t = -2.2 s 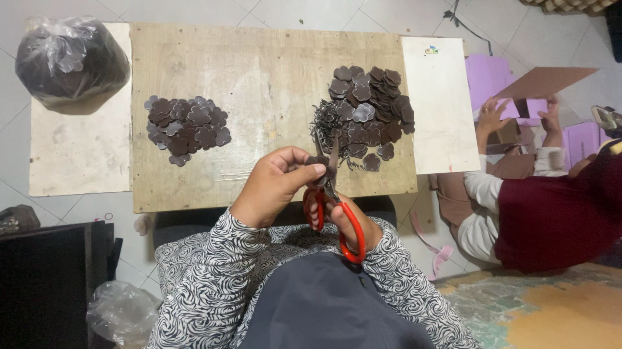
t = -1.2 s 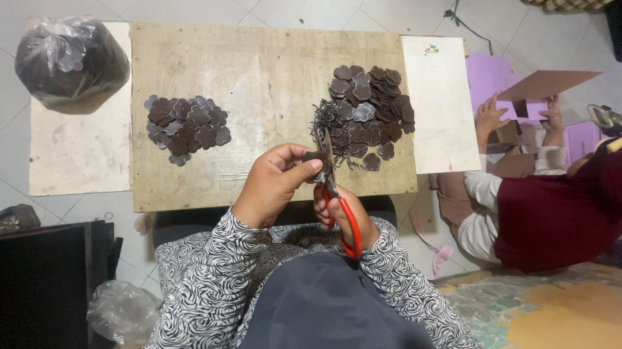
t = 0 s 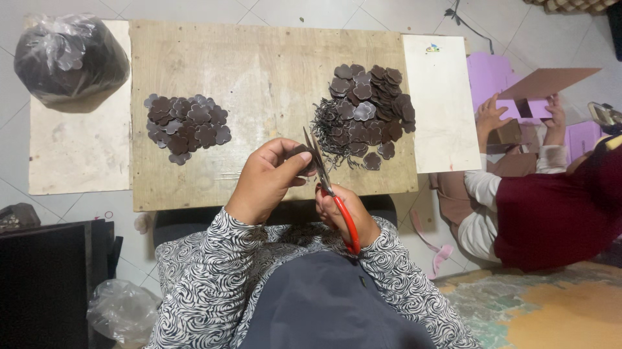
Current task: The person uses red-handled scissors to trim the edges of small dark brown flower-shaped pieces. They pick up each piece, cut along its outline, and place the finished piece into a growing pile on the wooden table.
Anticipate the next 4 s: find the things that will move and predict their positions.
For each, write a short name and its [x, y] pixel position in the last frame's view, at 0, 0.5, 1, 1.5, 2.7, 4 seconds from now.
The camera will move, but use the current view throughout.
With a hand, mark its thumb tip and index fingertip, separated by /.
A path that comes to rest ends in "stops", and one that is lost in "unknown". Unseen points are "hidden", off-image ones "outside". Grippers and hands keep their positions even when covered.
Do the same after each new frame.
dark brown flower-shaped piece: [302, 159] [300, 156] [300, 156] [299, 153] [303, 152] [298, 147]
left hand: [305, 156]/[306, 156] [304, 154]/[305, 152] [307, 159]/[307, 156] [306, 155]/[306, 153] [307, 160]/[306, 151] [299, 153]/[295, 141]

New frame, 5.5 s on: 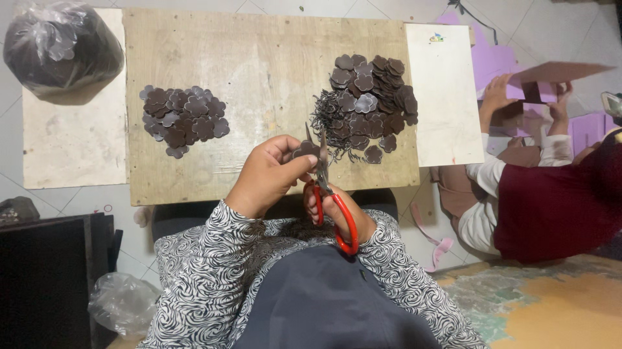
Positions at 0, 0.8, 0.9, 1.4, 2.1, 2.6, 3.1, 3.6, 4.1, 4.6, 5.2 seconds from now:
dark brown flower-shaped piece: [307, 154] [317, 156] [321, 161] [313, 160] [311, 158] [317, 159] [309, 155] [304, 155] [294, 151] stops
left hand: [310, 160]/[309, 157] [314, 155]/[316, 152] [320, 162]/[320, 163] [313, 160]/[314, 160] [311, 158]/[313, 158] [315, 159]/[315, 159] [308, 156]/[312, 151] [303, 152]/[306, 152] [298, 150]/[299, 151] [298, 150]/[301, 147] [300, 153]/[296, 142]
right hand: [328, 198]/[309, 204] [332, 201]/[308, 200] [337, 200]/[310, 198] [337, 199]/[310, 193] [333, 196]/[321, 207] [331, 191]/[319, 201] [329, 191]/[320, 203] [327, 195]/[322, 207] [319, 193]/[317, 205] [326, 184]/[322, 201] [318, 201]/[309, 206]

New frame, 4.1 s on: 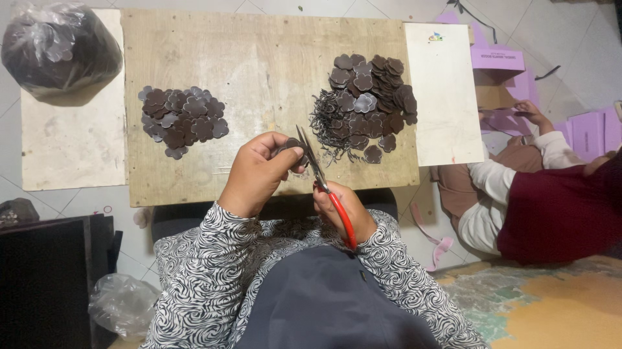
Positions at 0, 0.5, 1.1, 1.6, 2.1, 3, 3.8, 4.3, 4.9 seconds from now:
dark brown flower-shaped piece: [294, 151] [293, 148] [296, 148] [298, 148] [297, 148] [298, 151] [298, 149] [299, 150] [308, 161]
left hand: [298, 150]/[298, 151] [297, 150]/[300, 147] [299, 154]/[295, 142] [302, 155]/[295, 144] [302, 154]/[293, 143] [301, 160]/[292, 147] [297, 156]/[286, 143] [300, 160]/[290, 146] [310, 167]/[311, 167]
right hand: [318, 193]/[316, 205] [325, 184]/[321, 201] [318, 201]/[309, 206] [320, 200]/[311, 206] [321, 197]/[315, 207] [321, 203]/[313, 208] [322, 202]/[317, 210] [321, 204]/[313, 210] [335, 206]/[306, 206]

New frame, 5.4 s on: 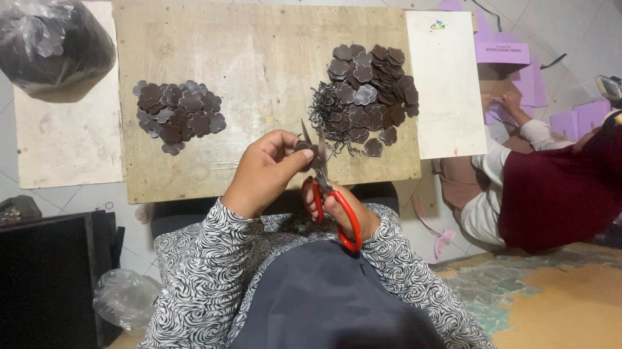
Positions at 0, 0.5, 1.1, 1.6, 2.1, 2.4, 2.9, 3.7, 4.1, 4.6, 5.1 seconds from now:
dark brown flower-shaped piece: [308, 153] [314, 154] [311, 156] [310, 154] [306, 156] [302, 152] [296, 150] [292, 149] [290, 146] [291, 143] [295, 147]
left hand: [307, 152]/[307, 148] [311, 154]/[310, 149] [311, 155]/[313, 155] [309, 155]/[310, 153] [304, 154]/[304, 151] [300, 152]/[300, 149] [296, 147]/[295, 147] [292, 147]/[293, 148] [291, 146]/[292, 144] [293, 149]/[294, 137] [295, 152]/[287, 128]
right hand: [331, 201]/[307, 205] [334, 197]/[306, 199] [336, 194]/[310, 191] [329, 189]/[318, 199] [328, 191]/[321, 203] [327, 191]/[321, 202] [325, 193]/[319, 204] [320, 191]/[317, 203] [325, 183]/[321, 200] [318, 194]/[312, 202] [315, 200]/[309, 205]

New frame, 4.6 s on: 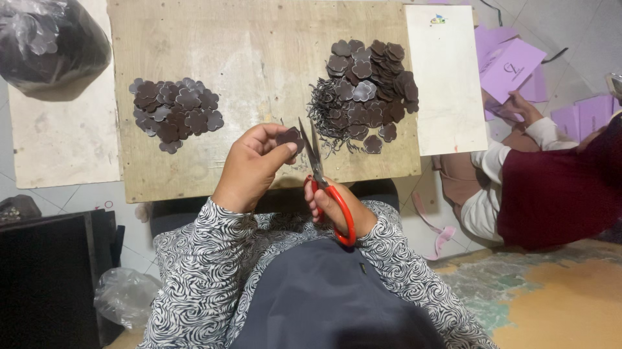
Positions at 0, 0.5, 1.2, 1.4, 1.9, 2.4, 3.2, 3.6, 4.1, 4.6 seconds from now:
dark brown flower-shaped piece: [290, 141] [294, 145] [297, 143] [297, 144] [296, 143] [297, 144] [295, 145] [295, 145] [297, 148] [303, 150]
left hand: [292, 146]/[292, 135] [294, 150]/[285, 126] [298, 151]/[285, 126] [298, 151]/[282, 125] [296, 152]/[281, 127] [299, 154]/[282, 125] [294, 155]/[280, 127] [293, 153]/[279, 129] [295, 155]/[283, 132] [298, 154]/[294, 150]

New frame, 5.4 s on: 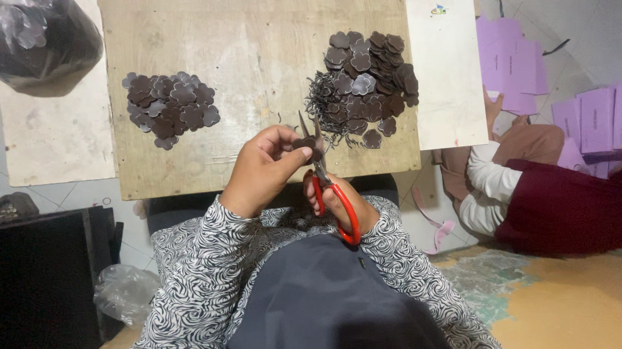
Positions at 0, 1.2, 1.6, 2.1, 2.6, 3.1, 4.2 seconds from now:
dark brown flower-shaped piece: [307, 148] [308, 148] [303, 148] [294, 146] [290, 144] [294, 147] [290, 140]
left hand: [307, 150]/[304, 144] [303, 146]/[301, 148] [297, 145]/[297, 148] [290, 142]/[291, 145] [288, 140]/[290, 142] [294, 144]/[292, 147] [294, 143]/[293, 147]
right hand: [329, 192]/[307, 195] [323, 187]/[316, 194] [322, 186]/[318, 197] [317, 185]/[314, 194] [316, 184]/[313, 195] [317, 185]/[315, 196] [313, 189]/[313, 197]

